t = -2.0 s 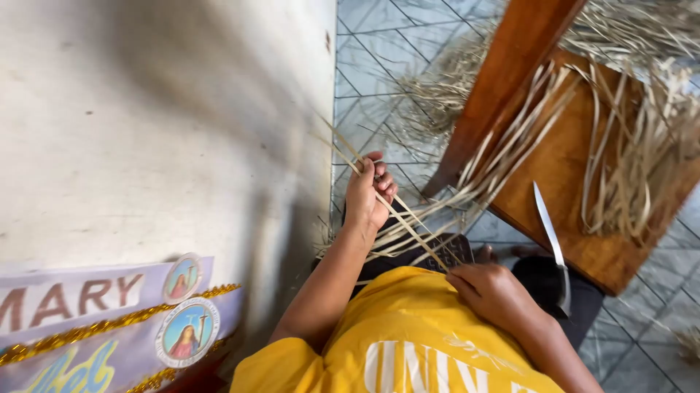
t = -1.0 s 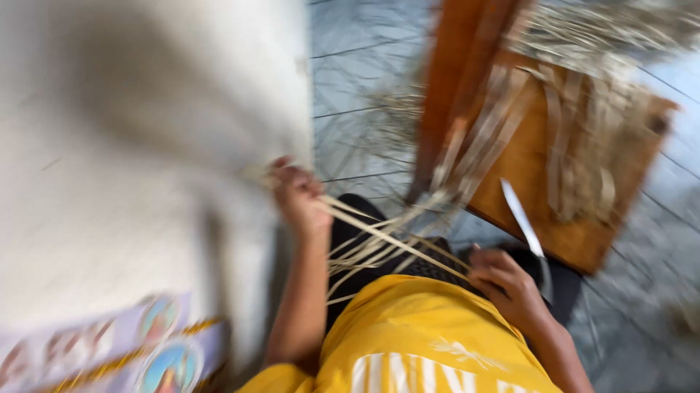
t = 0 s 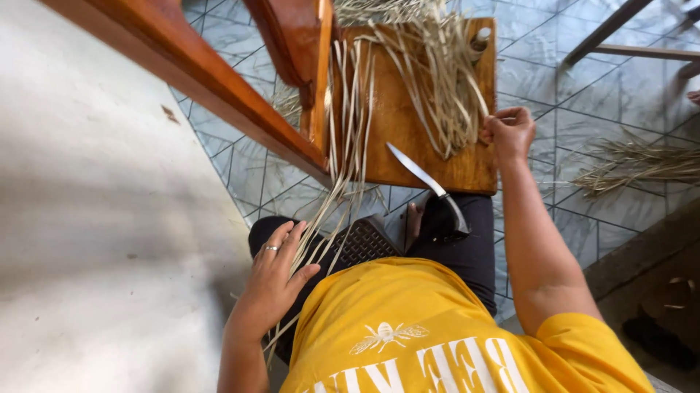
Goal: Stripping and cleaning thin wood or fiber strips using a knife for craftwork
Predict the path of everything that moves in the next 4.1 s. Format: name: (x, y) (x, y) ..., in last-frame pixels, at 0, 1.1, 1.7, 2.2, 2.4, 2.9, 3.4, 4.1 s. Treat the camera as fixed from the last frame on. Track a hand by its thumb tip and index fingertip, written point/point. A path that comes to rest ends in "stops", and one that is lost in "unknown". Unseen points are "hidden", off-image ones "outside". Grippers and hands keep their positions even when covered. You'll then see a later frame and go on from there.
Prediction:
knife with black handle: (434, 186) (414, 165) (418, 182) (436, 202) (445, 190) (474, 202) (475, 192) (545, 169)
thin pale fiber strip: hidden (370, 203) (332, 178) (301, 121) (458, 150) (409, 178) (476, 163) (420, 226)
left hand: (317, 264)/(302, 223) (341, 253)/(342, 250) (328, 224)/(335, 221) (304, 151)/(318, 141) (421, 168)/(429, 161) (389, 184)/(381, 185) (401, 209)/(396, 214) (349, 303)/(343, 312)
right hand: (492, 119)/(502, 116) (426, 180)/(429, 162) (427, 175)/(427, 173) (422, 180)/(427, 185) (425, 188)/(427, 196) (423, 184)/(410, 193) (404, 171)/(412, 191) (484, 151)/(481, 167)

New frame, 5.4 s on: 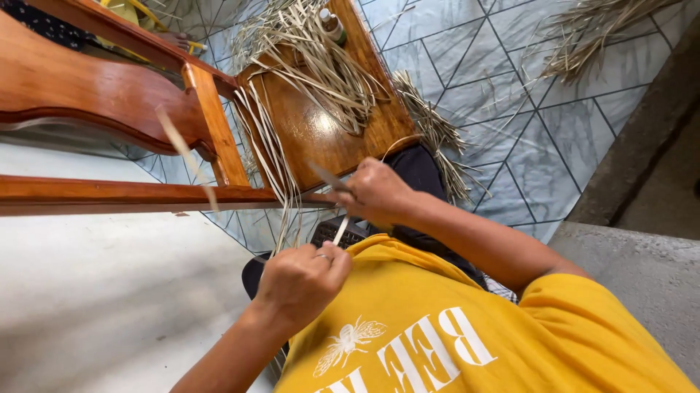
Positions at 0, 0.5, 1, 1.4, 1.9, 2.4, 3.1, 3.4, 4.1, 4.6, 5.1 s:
knife with black handle: (341, 188) (458, 144) (490, 147) (391, 178) (356, 169) (342, 207) (468, 143) (445, 128) (392, 168) (368, 180) (356, 177)
thin pale fiber strip: (341, 229) (371, 240) (363, 231) (356, 223) (340, 202) (331, 219) (283, 252) (234, 196) (232, 219) (350, 201) (341, 189)
left hand: (322, 249)/(330, 249) (286, 375)/(290, 356) unknown
right hand: (331, 196)/(356, 207) (435, 110)/(451, 130) (480, 100)/(494, 121) (373, 145)/(377, 171) (354, 174)/(363, 188) (313, 185)/(337, 199) (463, 105)/(470, 130) (449, 87)/(439, 112) (361, 126)/(381, 156) (346, 164)/(364, 176) (350, 173)/(360, 179)

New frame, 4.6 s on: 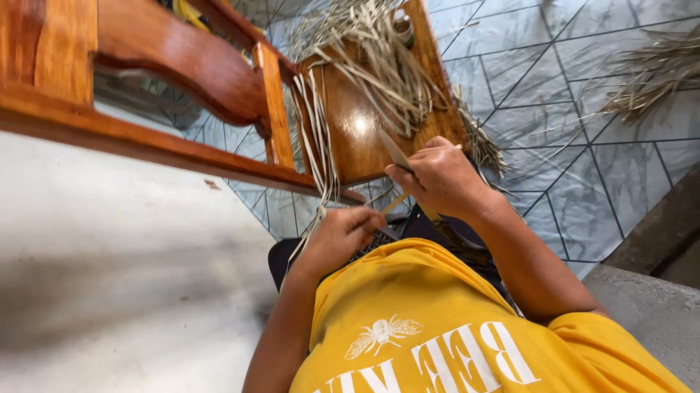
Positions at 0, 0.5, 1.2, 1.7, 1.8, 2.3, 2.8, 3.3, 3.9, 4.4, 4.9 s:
knife with black handle: (416, 186) (407, 180) (455, 166) (544, 179) (542, 161) (432, 247) (437, 211) (520, 170) (432, 215) (473, 163) (510, 139)
thin pale fiber strip: (394, 203) (384, 190) (398, 210) (418, 219) (396, 234) (394, 234) (394, 237) (419, 234) (394, 215) (409, 211) (399, 225)
left hand: (373, 218)/(382, 217) (384, 200)/(382, 207) (364, 261)/(363, 264) (301, 331)/(304, 327) (327, 279)/(337, 264) (382, 238)/(390, 227) (360, 263)/(370, 257) (324, 304)/(329, 307) (387, 219)/(376, 235) (362, 263)/(358, 268) (370, 236)/(379, 228)
right hand: (398, 167)/(411, 181) (396, 175)/(404, 184) (436, 135)/(442, 155) (556, 139)/(544, 160) (553, 124)/(542, 137) (382, 209)/(393, 241) (398, 182)/(412, 199) (514, 126)/(518, 152) (397, 181)/(395, 202) (460, 131)/(468, 153) (525, 90)/(504, 116)

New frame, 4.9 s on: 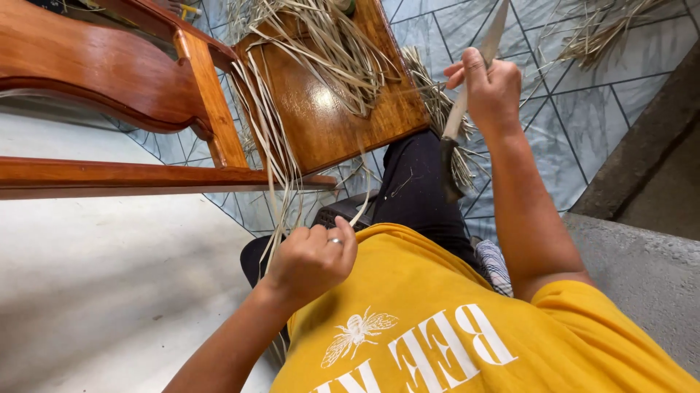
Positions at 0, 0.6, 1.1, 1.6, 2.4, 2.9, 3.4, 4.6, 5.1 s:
knife with black handle: (459, 107) (386, 229) (429, 150) (384, 124) (384, 122) (378, 129) stops
thin pale fiber strip: (360, 213) (352, 213) (342, 211) (297, 239) (295, 206) (306, 219) (302, 236) (300, 246) (311, 242)
left hand: (331, 228)/(339, 219) (342, 224)/(350, 210) (261, 276)/(266, 263) (260, 298)/(266, 292) (274, 254)/(288, 240) (302, 227)/(300, 223) (263, 216)/(270, 210) (198, 247)/(199, 240) (207, 273)/(192, 274)
right hand: (471, 52)/(455, 82) (334, 199)/(364, 218) (406, 116)/(421, 141) (381, 129)/(394, 129) (385, 130)/(383, 112) (314, 198)/(303, 194) (331, 257)/(331, 254) (409, 230)/(416, 230) (408, 199)/(405, 198)

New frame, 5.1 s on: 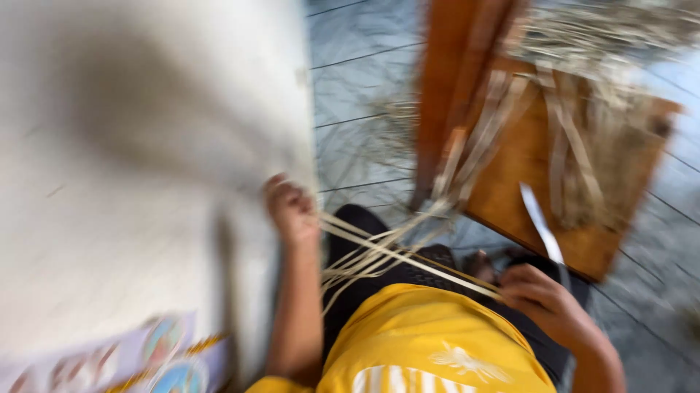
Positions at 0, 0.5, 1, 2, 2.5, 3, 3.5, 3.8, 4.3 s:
knife with black handle: (549, 242) (549, 242) (549, 242) (549, 242) (549, 242) (522, 227) (523, 218) (535, 217) (649, 275)
thin pale fiber strip: (405, 258) (521, 159) (576, 189) hidden hidden hidden hidden hidden hidden
thin pale fiber strip: hidden hidden hidden hidden (463, 258) (468, 211) (491, 224) (498, 228) (479, 304)
left hand: (294, 190)/(280, 177) (306, 243)/(342, 200) (381, 253)/(383, 218) (432, 238)/(429, 244) (447, 262)/(444, 265) (417, 246)/(414, 229) (407, 229)/(434, 208) (394, 219)/(403, 224) (422, 257)/(425, 269)
right hand: (508, 304)/(504, 300) (613, 199)/(613, 192) (587, 214)/(591, 211) (527, 248)/(534, 237) (476, 253)/(471, 236) (515, 239)/(528, 224) (521, 231)/(526, 226) (522, 224)/(526, 222) (646, 259)/(649, 252)

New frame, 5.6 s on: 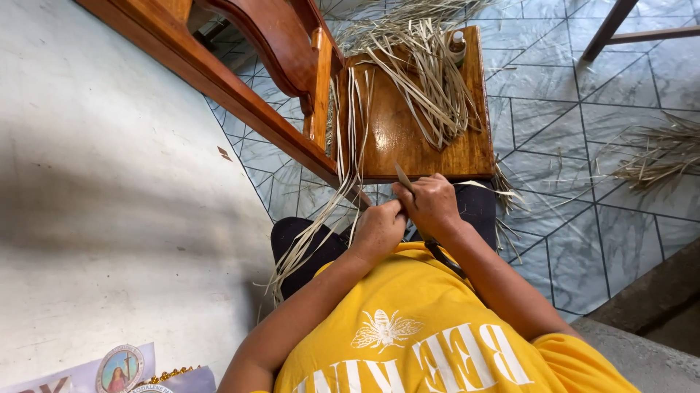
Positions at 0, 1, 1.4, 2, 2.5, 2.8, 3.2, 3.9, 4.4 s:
knife with black handle: (416, 207) (545, 196) (432, 258) (448, 209) (536, 222) (516, 213) (440, 236) (423, 204) (453, 194)
thin pale fiber strip: (402, 210) (398, 254) (306, 223) (394, 227) (400, 244) (416, 189) (400, 187) (385, 197) (418, 198)
left hand: (404, 217)/(402, 223) (359, 254)/(365, 246) (396, 236)/(401, 231) (368, 250)/(371, 247) (256, 292)/(230, 313) (358, 223)/(341, 237) (402, 171)/(401, 166) (374, 210)/(380, 202) (402, 211)/(411, 201)
right hand: (396, 183)/(411, 205) (578, 138)/(565, 149) (393, 201)/(395, 232) (426, 169)/(437, 197) (550, 173)/(546, 197) (530, 134)/(511, 174) (425, 160)/(405, 189) (406, 198)/(413, 220) (439, 183)/(440, 204)

